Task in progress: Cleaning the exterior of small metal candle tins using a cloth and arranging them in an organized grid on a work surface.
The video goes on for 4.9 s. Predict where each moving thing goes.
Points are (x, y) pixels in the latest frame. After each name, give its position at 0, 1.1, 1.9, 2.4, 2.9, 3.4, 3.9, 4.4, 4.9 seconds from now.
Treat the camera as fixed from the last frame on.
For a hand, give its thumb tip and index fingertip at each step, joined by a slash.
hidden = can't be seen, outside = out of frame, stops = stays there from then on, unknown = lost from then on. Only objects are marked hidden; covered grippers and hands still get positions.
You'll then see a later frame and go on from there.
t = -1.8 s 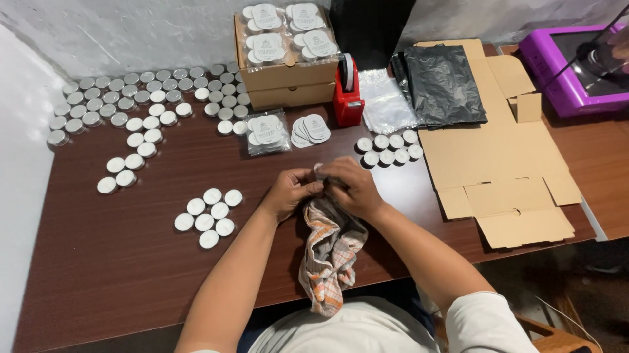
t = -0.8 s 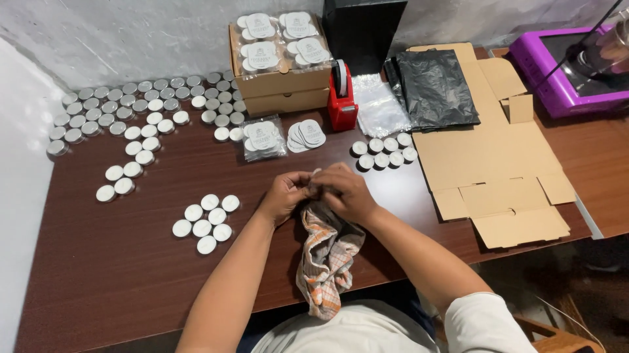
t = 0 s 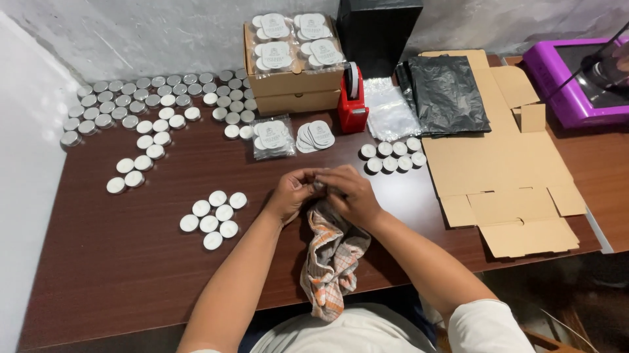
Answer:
small metal candle tin: (318, 182) (311, 167) (312, 169) (313, 170) (310, 167) (319, 173) (312, 171) (312, 170) (318, 174)
left hand: (327, 183)/(325, 171) (310, 170)/(311, 158) (314, 172)/(314, 161) (314, 171)/(316, 161) (311, 171)/(313, 159) (322, 180)/(322, 171) (314, 173)/(316, 160) (312, 174)/(316, 162) (320, 176)/(322, 164)
right hand: (330, 188)/(317, 177) (331, 192)/(318, 170) (330, 187)/(315, 163) (334, 185)/(318, 160) (332, 190)/(316, 165) (330, 181)/(319, 157) (332, 184)/(319, 161) (331, 189)/(315, 166) (328, 182)/(318, 156)

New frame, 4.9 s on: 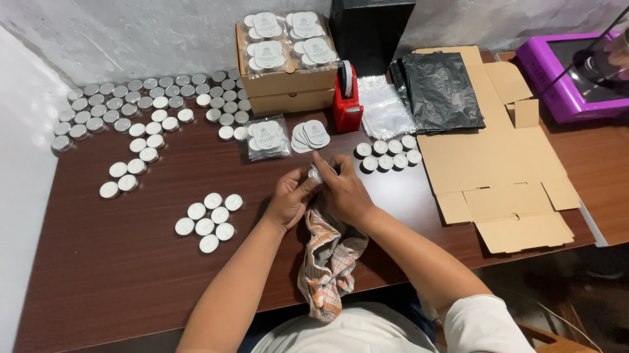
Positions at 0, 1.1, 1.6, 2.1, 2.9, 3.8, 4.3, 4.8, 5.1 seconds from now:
small metal candle tin: (314, 175) (316, 174) (311, 167) (317, 170) (306, 164) stops
left hand: (316, 177)/(318, 165) (316, 182)/(310, 166) (320, 176)/(304, 162) (329, 177)/(311, 165) (313, 172)/(300, 161) (303, 165)/(310, 156) (299, 163)/(306, 156) (302, 165)/(308, 157) (304, 168)/(310, 157)
right hand: (324, 182)/(314, 156) (332, 171)/(325, 167) (326, 194)/(316, 169) (326, 191)/(313, 172) (329, 200)/(313, 169) (326, 196)/(309, 176) (323, 199)/(307, 187) (327, 197)/(312, 176) (330, 197)/(313, 174)

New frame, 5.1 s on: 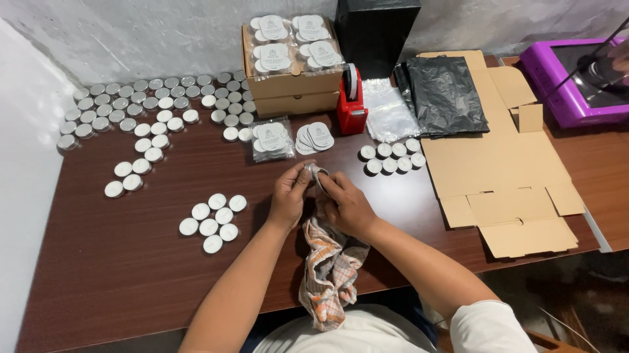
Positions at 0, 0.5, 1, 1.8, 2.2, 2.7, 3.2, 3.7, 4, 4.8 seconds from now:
left hand: (308, 169)/(314, 159) (310, 171)/(317, 162) (297, 166)/(308, 160) (301, 166)/(311, 162) (300, 167)/(309, 159) (306, 169)/(313, 162) (292, 171)/(311, 164) (320, 179)/(315, 162) stops
right hand: (333, 199)/(317, 176) (332, 196)/(316, 175) (329, 189)/(313, 174) (326, 188)/(313, 179) (329, 183)/(315, 172) (320, 187)/(314, 172) (343, 184)/(334, 154) (327, 192)/(323, 167) stops

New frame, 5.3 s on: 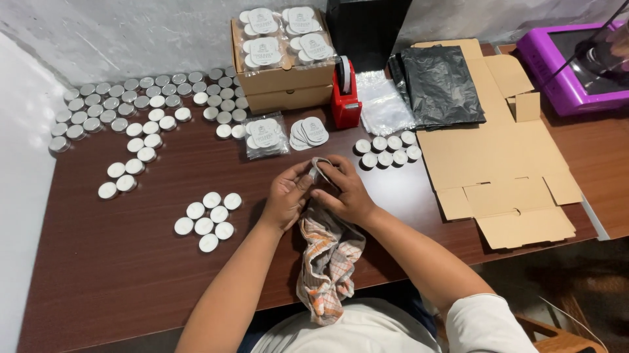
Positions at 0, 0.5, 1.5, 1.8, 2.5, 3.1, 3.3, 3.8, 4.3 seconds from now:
small metal candle tin: (313, 176) (315, 177) (312, 171) (308, 168) (301, 172) (306, 174) (295, 167) (322, 183) (425, 156)
left hand: (312, 174)/(313, 160) (312, 179)/(316, 161) (317, 178)/(310, 158) (311, 177)/(306, 157) (294, 166)/(308, 167) (308, 166)/(316, 163) (285, 161)/(296, 161) (318, 170)/(330, 171) (339, 211)/(335, 184)
right hand: (314, 192)/(316, 162) (323, 183)/(323, 166) (326, 183)/(320, 172) (330, 176)/(323, 164) (302, 202)/(304, 176) (304, 194)/(308, 162) (310, 193)/(309, 179) (320, 190)/(315, 169) (420, 165)/(428, 149)

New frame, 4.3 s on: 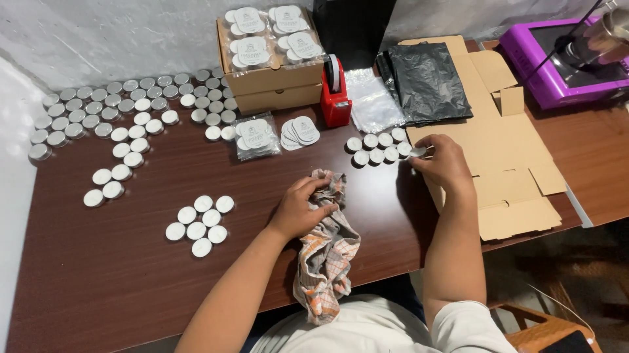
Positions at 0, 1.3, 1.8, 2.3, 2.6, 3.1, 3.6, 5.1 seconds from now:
small metal candle tin: (418, 152) (411, 163) stops
small metal candle tin: (225, 204) (226, 205) (247, 176) (307, 184) (305, 190) (304, 189) (304, 188) (309, 176)
left hand: (334, 209)/(329, 183) (229, 220)/(224, 191) (254, 188)/(249, 164) (300, 172)/(318, 175) (301, 174)/(306, 181) (298, 182)/(295, 182) (297, 180)/(297, 183) (313, 183)/(310, 164)
right hand: (412, 161)/(419, 145) (338, 162)/(331, 167) (344, 159)/(349, 161) (314, 191)/(309, 175) (317, 188)/(311, 179) (313, 186)/(310, 181) (314, 183)/(313, 178) (323, 178)/(316, 168)

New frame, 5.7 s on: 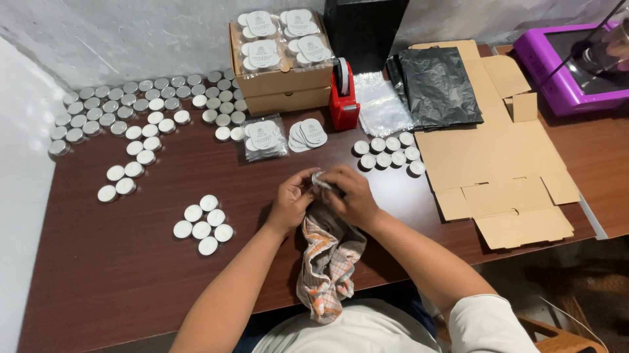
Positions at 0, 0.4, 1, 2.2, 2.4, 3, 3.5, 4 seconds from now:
left hand: (323, 188)/(320, 167) (321, 187)/(320, 167) (318, 184)/(318, 165) (321, 187)/(322, 169) (322, 189)/(323, 168) (324, 196)/(325, 179) stops
right hand: (325, 187)/(319, 176) (332, 176)/(324, 169) (330, 181)/(324, 173) (333, 176)/(326, 168) (326, 187)/(320, 178) (330, 179)/(322, 175) stops

